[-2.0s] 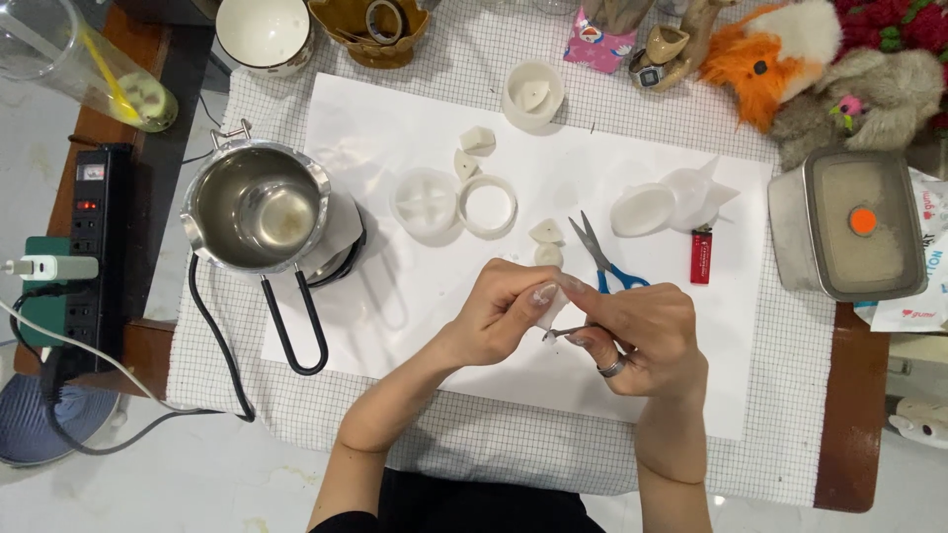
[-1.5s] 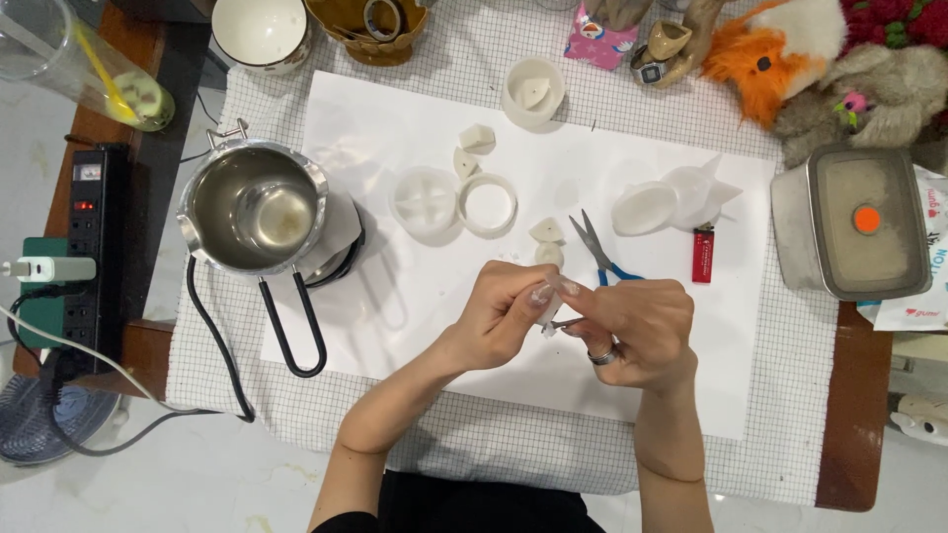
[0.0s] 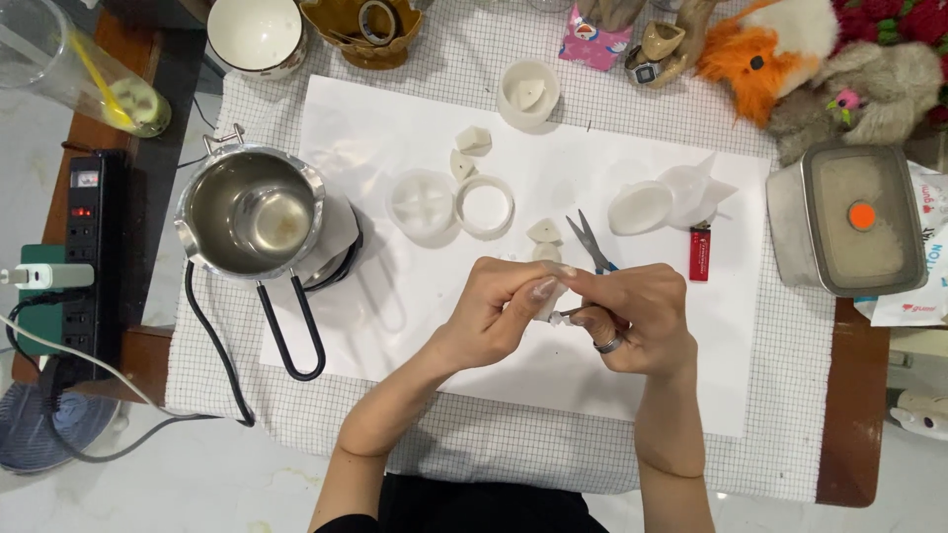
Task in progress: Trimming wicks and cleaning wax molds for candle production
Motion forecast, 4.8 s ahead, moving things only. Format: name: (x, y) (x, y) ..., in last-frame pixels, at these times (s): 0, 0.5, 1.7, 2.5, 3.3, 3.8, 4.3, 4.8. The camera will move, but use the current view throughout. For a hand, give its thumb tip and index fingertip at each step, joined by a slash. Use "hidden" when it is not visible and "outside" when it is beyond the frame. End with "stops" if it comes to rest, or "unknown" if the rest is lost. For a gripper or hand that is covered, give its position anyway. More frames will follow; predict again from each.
small translucent white silicone mold: (545, 303) (549, 300) (496, 266) (545, 256) (559, 303) (561, 315) (557, 320) (545, 310)
thin metal scraping tool: (578, 311) (576, 305) (595, 284) (612, 278) (589, 320) (594, 323) (588, 315) (580, 303)
left hand: (547, 274)/(533, 324) (543, 274)/(536, 322) (482, 235)/(492, 291) (562, 277)/(565, 240) (591, 333)/(578, 296) (594, 341)/(568, 318) (580, 332)/(561, 322) (569, 311)/(549, 316)
right hand: (575, 306)/(562, 273) (583, 295)/(561, 277) (584, 276)/(535, 246) (601, 278)/(600, 268) (595, 315)/(590, 309) (599, 319)/(592, 318) (584, 313)/(583, 311) (568, 299)/(569, 300)

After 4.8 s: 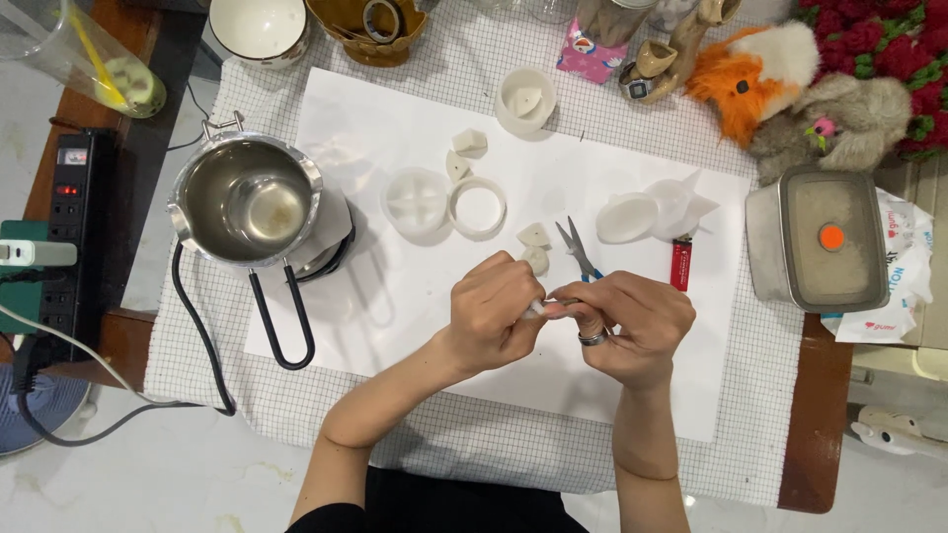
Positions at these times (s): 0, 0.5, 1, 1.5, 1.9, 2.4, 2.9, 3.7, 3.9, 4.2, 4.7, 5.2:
small translucent white silicone mold: (533, 308) (531, 287) (525, 261) (511, 266) (514, 263) (543, 290) (539, 310) (527, 297) (516, 261) (501, 252) (514, 263) (529, 278)
thin metal scraping tool: (567, 302) (571, 281) (593, 261) (582, 276) (575, 299) (571, 304) (569, 312) (564, 291) (584, 255) (577, 267) (587, 277) (563, 294)
left hand: (556, 310)/(536, 315) (555, 273)/(535, 296) (536, 259)/(526, 266) (545, 270)/(517, 278) (556, 327)/(528, 270) (568, 317)/(549, 291) (559, 323)/(542, 315) (551, 285)/(531, 307) (559, 268)/(517, 275) (561, 276)/(512, 259) (552, 285)/(527, 259) (558, 308)/(542, 275)
right hand: (556, 298)/(556, 299) (561, 275)/(562, 280) (596, 257)/(600, 251) (584, 270)/(590, 264) (579, 298)/(582, 292) (572, 301)/(574, 297) (565, 311)/(568, 300) (558, 285)/(562, 275) (582, 251)/(592, 243) (581, 262)/(591, 254) (593, 276)/(598, 264) (568, 293)/(567, 282)

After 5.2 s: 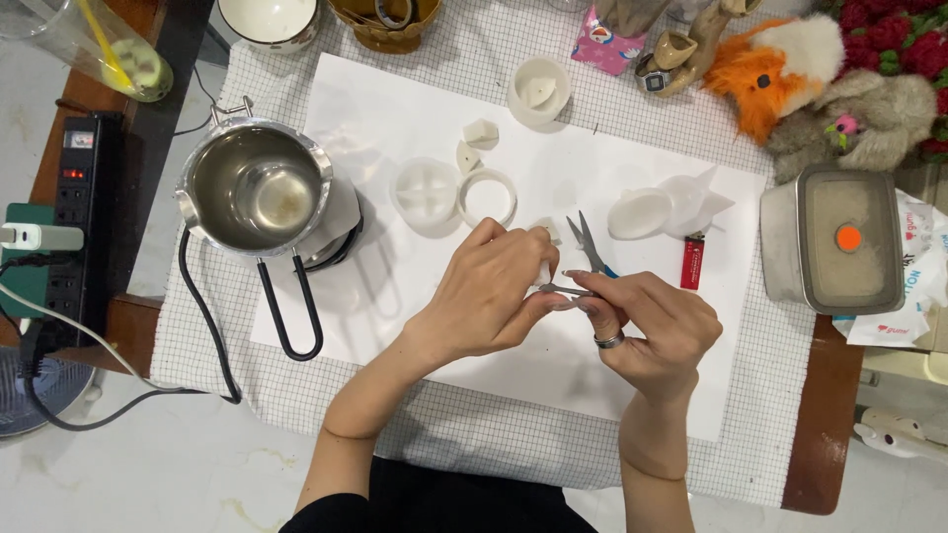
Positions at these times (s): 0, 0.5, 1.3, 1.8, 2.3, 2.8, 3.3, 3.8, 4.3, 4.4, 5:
small translucent white silicone mold: (542, 275) (546, 285) (537, 291) (535, 268) (520, 265) (528, 251) (540, 265) (550, 288) (550, 283) stops
thin metal scraping tool: (576, 292) (573, 297) (578, 292) (579, 275) (594, 267) (583, 287) (586, 289) (575, 300) (585, 298) stops
left hand: (572, 306)/(555, 273) (574, 307)/(554, 279) (565, 289)/(548, 298) (561, 261)/(543, 284) (568, 264)/(531, 265) (539, 264)/(536, 262) (556, 286)/(564, 256) (580, 309)/(570, 290) (577, 290)/(567, 300) (579, 289)/(569, 299) (576, 290)/(571, 289)
right hand: (582, 291)/(580, 280) (578, 294)/(578, 284) (578, 286)/(577, 275) (575, 267)/(580, 255) (602, 262)/(611, 252) (595, 283)/(598, 268) (595, 289)/(593, 280) (584, 296)/(586, 289) (586, 294)/(590, 281) (587, 291)/(591, 278) (598, 295)/(591, 297)

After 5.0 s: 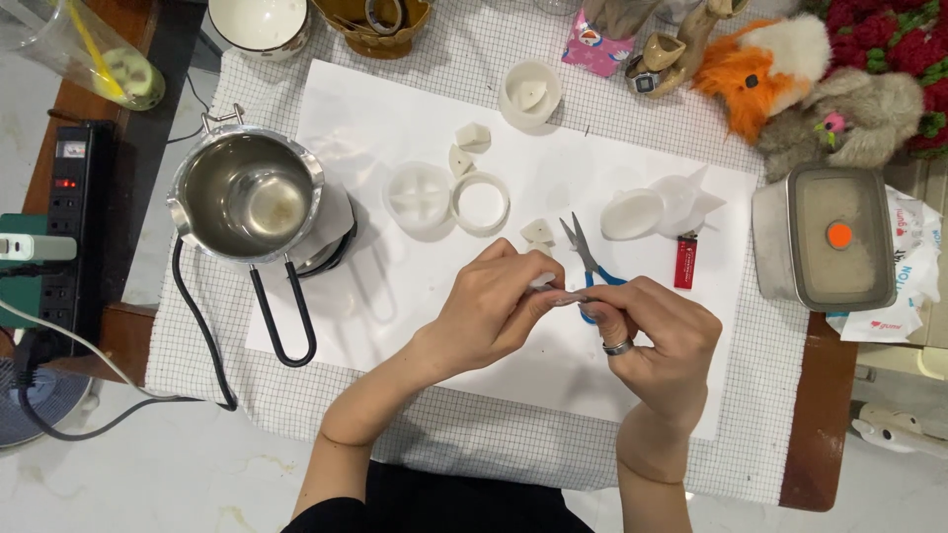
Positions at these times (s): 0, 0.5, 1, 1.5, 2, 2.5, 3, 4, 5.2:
small translucent white silicone mold: (542, 280) (537, 281) (526, 271) (508, 258) (511, 259) (522, 268) (524, 295) (530, 303) (514, 260)
thin metal scraping tool: (579, 296) (578, 295) (573, 281) (575, 275) (585, 265) (570, 281) (565, 309) (574, 296) (568, 265)
left hand: (567, 291)/(562, 290) (562, 287)/(542, 302) (553, 271)/(539, 293) (559, 280)/(535, 275) (560, 284)/(526, 275) (534, 275)/(545, 272) (566, 335)/(516, 313) (557, 296)/(532, 310) (547, 257)/(509, 287)
right hand: (589, 296)/(583, 298) (581, 292)/(575, 298) (574, 282)/(575, 280) (587, 275)/(598, 272) (599, 271)/(608, 267) (590, 281)/(585, 282) (581, 301)/(581, 304) (568, 288)/(568, 296) (562, 261)/(571, 257)

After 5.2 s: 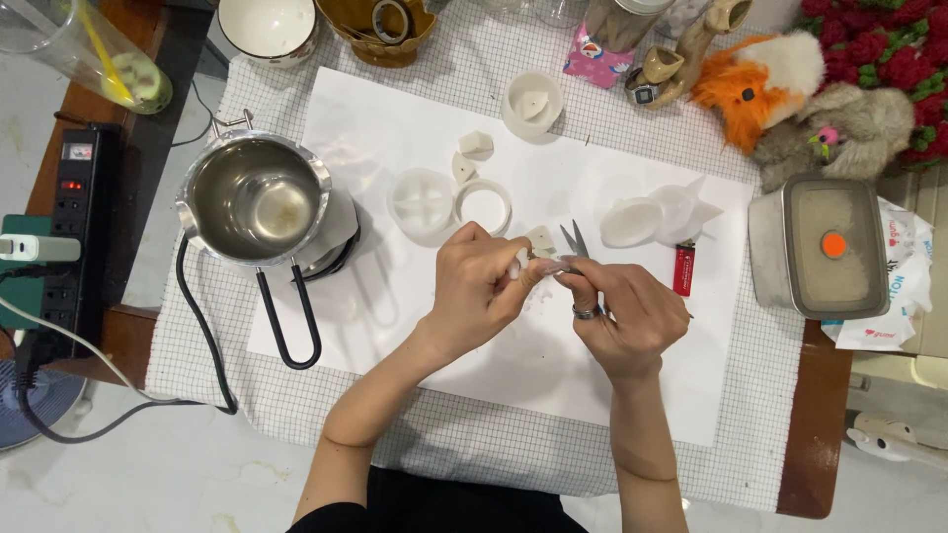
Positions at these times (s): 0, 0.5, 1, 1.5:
small translucent white silicone mold: (518, 264) (510, 269) (530, 281) (531, 289)
thin metal scraping tool: (572, 269) (605, 272) (570, 293) (570, 297)
left hand: (550, 262)/(513, 291) (557, 278)/(512, 283) (569, 328)/(537, 297) (564, 303)/(530, 295)
right hand: (566, 265)/(575, 262) (616, 272)/(625, 270) (579, 290)/(586, 288) (582, 292)/(585, 295)

